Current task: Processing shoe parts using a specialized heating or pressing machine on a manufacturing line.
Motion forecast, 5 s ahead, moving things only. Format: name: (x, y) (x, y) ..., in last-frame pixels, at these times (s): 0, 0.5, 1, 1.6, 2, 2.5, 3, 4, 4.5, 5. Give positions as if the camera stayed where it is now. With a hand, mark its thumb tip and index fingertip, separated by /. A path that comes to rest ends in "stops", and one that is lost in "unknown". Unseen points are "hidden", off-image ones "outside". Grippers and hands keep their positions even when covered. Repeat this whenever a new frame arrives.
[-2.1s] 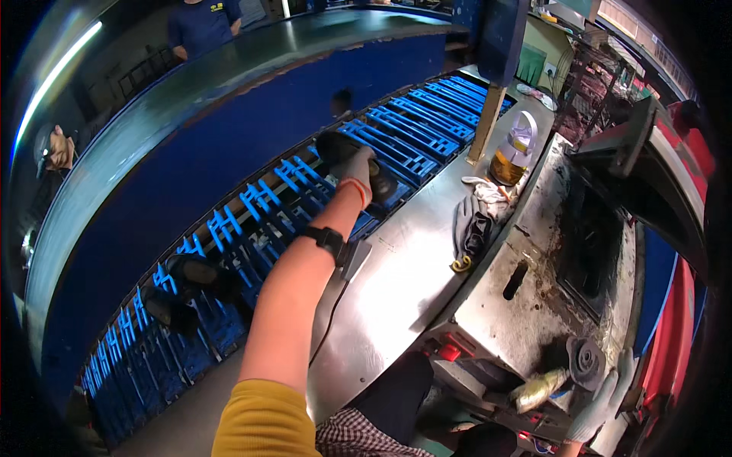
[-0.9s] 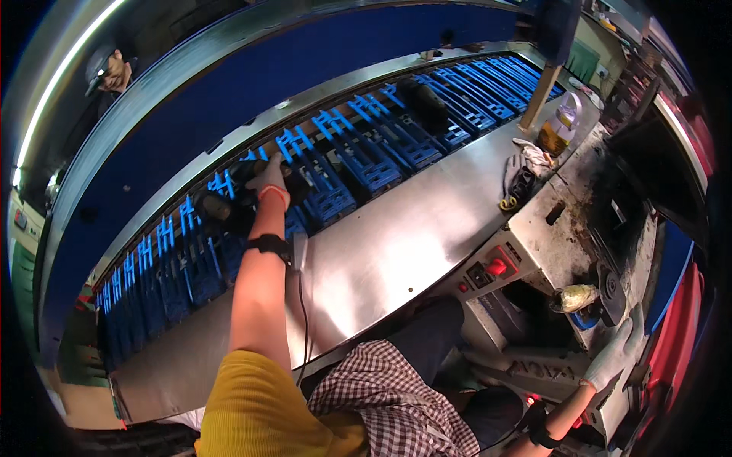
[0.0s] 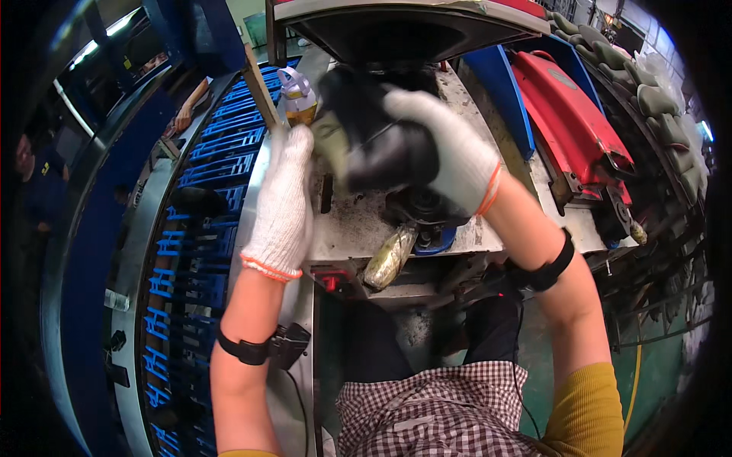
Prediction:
black shoe on a last: (372, 135) (402, 95) hidden hidden hidden hidden hidden hidden hidden hidden
black shoe on a last: hidden hidden hidden hidden hidden hidden (571, 130) (238, 226) (190, 221) (188, 225)
red press lid with black handle: (409, 21) (419, 18) (415, 98) (415, 98) (417, 100) (404, 95) stops
red press lid with black handle: (566, 114) (566, 114) (566, 114) (566, 114) (566, 114) (575, 125) (626, 75) (574, 52) stops
cam lock lever with taped handle: (390, 257) (390, 257) (390, 257) (423, 265) (478, 229) stops
cam lock lever with taped handle: (636, 232) (636, 232) (636, 232) (636, 232) (636, 232) (618, 248) (624, 250) stops
left hand: (294, 130)/(298, 124) outside (474, 77)/(448, 86) (475, 152)/(449, 150) (456, 107)/(443, 123) (596, 199)/(599, 172) (644, 93)/(646, 70) (230, 226)/(237, 220) (202, 204)/(191, 233) (206, 234)/(185, 246)
right hand: (392, 93)/(365, 108) (374, 122)/(394, 94) (432, 283)/(418, 269) (450, 256)/(397, 249) (586, 230)/(580, 208) (614, 255)/(620, 242) (575, 153)/(583, 124) (497, 205)/(493, 174) (514, 211)/(506, 191) (503, 201)/(494, 185)

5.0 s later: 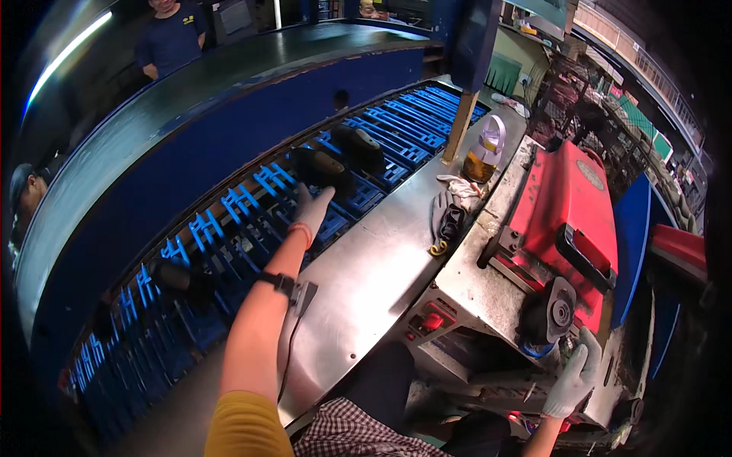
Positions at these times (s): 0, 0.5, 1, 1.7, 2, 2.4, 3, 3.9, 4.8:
black shoe on a last: (320, 169) (324, 159) (345, 160) stops
black shoe on a last: (183, 281) (183, 281) (183, 281) (179, 291) (242, 296) (620, 356) (643, 317) hidden hidden
red press lid with black handle: (681, 251) (681, 251) (681, 251) (681, 251) (681, 251) (681, 251) (699, 272) (647, 310) (651, 309)
left hand: (332, 190)/(299, 182) (355, 172)/(349, 156) (231, 222)/(190, 215) (188, 295)/(184, 278) (197, 301)/(220, 260) (602, 352)/(599, 306) unknown
right hand: (585, 348)/(585, 332) (586, 362)/(588, 346) (596, 344)/(593, 329) (567, 338)/(570, 326) (561, 375)/(578, 365) (605, 417)/(626, 349) (632, 342)/(646, 319) (602, 433)/(614, 421) (654, 381)/(660, 373)

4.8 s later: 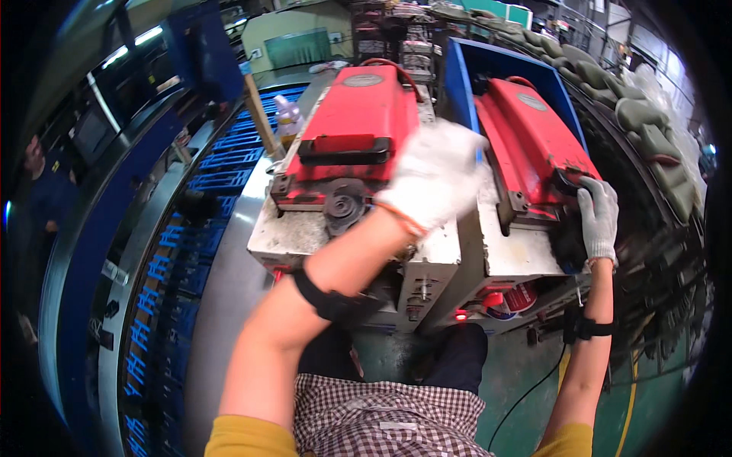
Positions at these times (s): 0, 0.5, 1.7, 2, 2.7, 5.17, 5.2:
left hand: (482, 165)/(474, 148) (389, 171)/(368, 175) stops

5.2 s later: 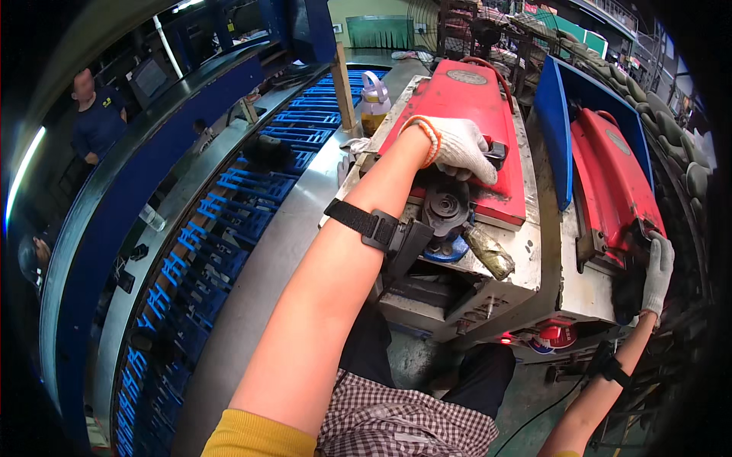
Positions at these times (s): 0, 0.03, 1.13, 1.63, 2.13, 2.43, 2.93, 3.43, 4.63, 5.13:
black shoe on a last: hidden hidden hidden hidden hidden hidden hidden hidden (384, 126) (241, 180)
red press lid with black handle: (467, 123) (467, 123) (467, 123) (467, 123) (467, 123) (467, 123) (467, 123) (460, 130) (478, 41) (478, 41)
cam lock lever with taped handle: (488, 251) (488, 251) (488, 251) (488, 251) (488, 251) (488, 251) (469, 250) (398, 246) stops
left hand: (493, 183)/(471, 176) (494, 183)/(471, 176) (494, 183)/(472, 177) (492, 183)/(471, 177) (492, 182)/(470, 176) (495, 185)/(473, 179) (495, 180)/(475, 175) (482, 178)/(462, 174) (340, 109)/(374, 107) (244, 168)/(238, 170)
right hand: (655, 242)/(653, 235) (655, 243)/(653, 235) (656, 243)/(655, 235) (654, 242)/(653, 235) (654, 242)/(652, 234) (656, 245)/(654, 237) (474, 248)/(471, 219) (368, 271)/(399, 221) (414, 147)/(430, 127) (510, 236)/(515, 214)

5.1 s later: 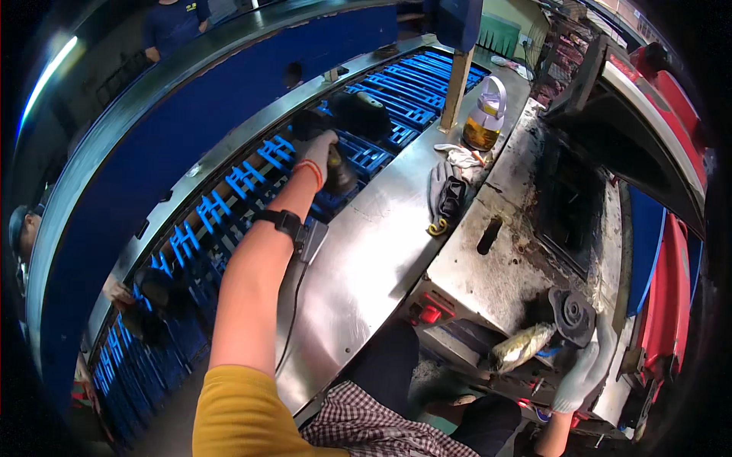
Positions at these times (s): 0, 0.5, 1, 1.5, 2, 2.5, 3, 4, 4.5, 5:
black shoe on a last: (324, 151) (340, 147) stops
black shoe on a last: hidden hidden hidden hidden hidden hidden hidden hidden (652, 340) (658, 315)
black shoe on a last: (165, 291) (165, 291) (190, 281) (406, 229) (582, 206) (611, 225) hidden hidden hidden hidden
red press lid with black handle: (646, 120) (646, 120) (646, 120) (646, 120) (646, 120) (647, 145) (590, 202) (591, 192) stops
left hand: (329, 136)/(320, 135) (318, 177)/(285, 169) (184, 271)/(186, 268) (338, 229)/(382, 206) (652, 187)/(664, 109) unknown
right hand: (596, 342)/(605, 319) (610, 345)/(620, 324) (605, 340)/(615, 323) (498, 323)/(518, 234) (591, 181)/(595, 174) (622, 245)/(627, 220) (504, 359)/(479, 315) (629, 435)/(633, 431) (655, 365)/(668, 348) (688, 325)/(676, 321)

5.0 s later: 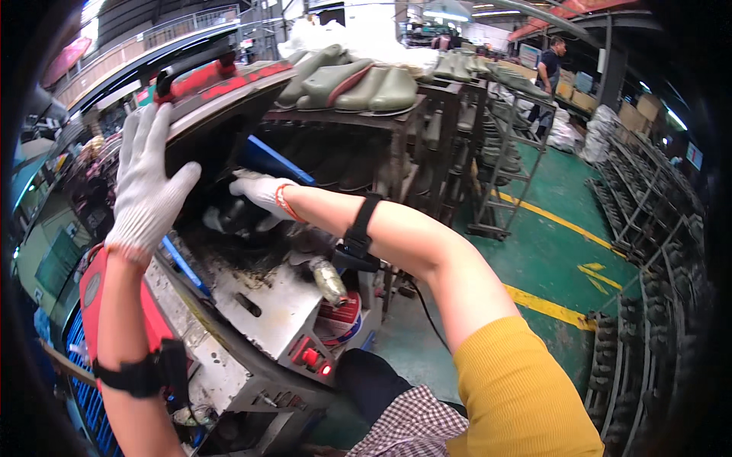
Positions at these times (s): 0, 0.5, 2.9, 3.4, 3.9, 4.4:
black shoe on a last: (242, 215) (181, 315) hidden hidden outside outside
red press lid with black handle: (212, 97) (180, 152) stops
left hand: (180, 165)/(164, 107) (140, 428)/(133, 395) (144, 448)/(121, 442) (155, 429)/(129, 426) unknown
right hand: (231, 186)/(234, 201) (201, 381)/(191, 382) (365, 305)/(369, 295) (361, 278)/(357, 276) (384, 307)/(379, 305) (322, 404)/(317, 402)

